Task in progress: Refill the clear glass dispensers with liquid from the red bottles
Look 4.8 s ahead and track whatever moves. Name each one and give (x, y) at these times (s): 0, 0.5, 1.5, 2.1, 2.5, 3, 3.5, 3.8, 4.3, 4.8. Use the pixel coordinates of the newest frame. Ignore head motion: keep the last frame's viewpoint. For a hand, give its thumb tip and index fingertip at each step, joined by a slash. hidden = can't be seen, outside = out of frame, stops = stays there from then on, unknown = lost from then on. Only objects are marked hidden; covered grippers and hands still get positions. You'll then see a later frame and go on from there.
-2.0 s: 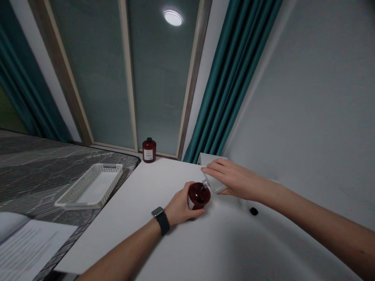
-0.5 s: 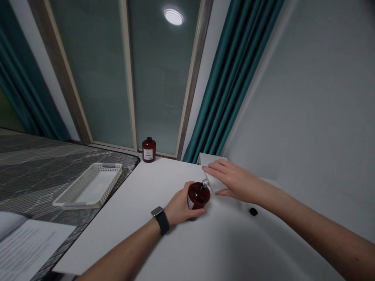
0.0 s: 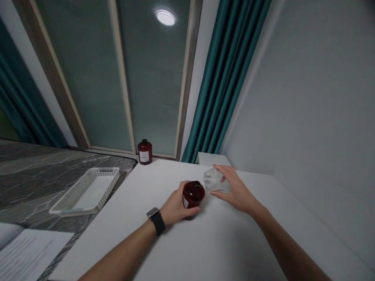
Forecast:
square clear glass dispenser: (216, 181) (208, 176) (197, 169) (194, 166) (193, 171) (195, 171) stops
left hand: (199, 210)/(194, 184) (197, 210)/(195, 185) (187, 168)/(189, 165) (191, 168)/(187, 158) (188, 178)/(187, 163) (187, 180)/(188, 163) stops

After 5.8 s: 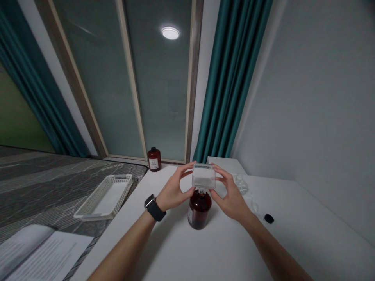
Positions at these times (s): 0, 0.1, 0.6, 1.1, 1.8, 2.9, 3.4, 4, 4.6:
right hand: (212, 188)/(213, 170) (212, 188)/(214, 170) (211, 189)/(214, 170) (212, 189)/(214, 171) (212, 188)/(214, 172) (213, 189)/(215, 178) (214, 190)/(217, 179) (213, 190)/(216, 175) (211, 187)/(211, 167)

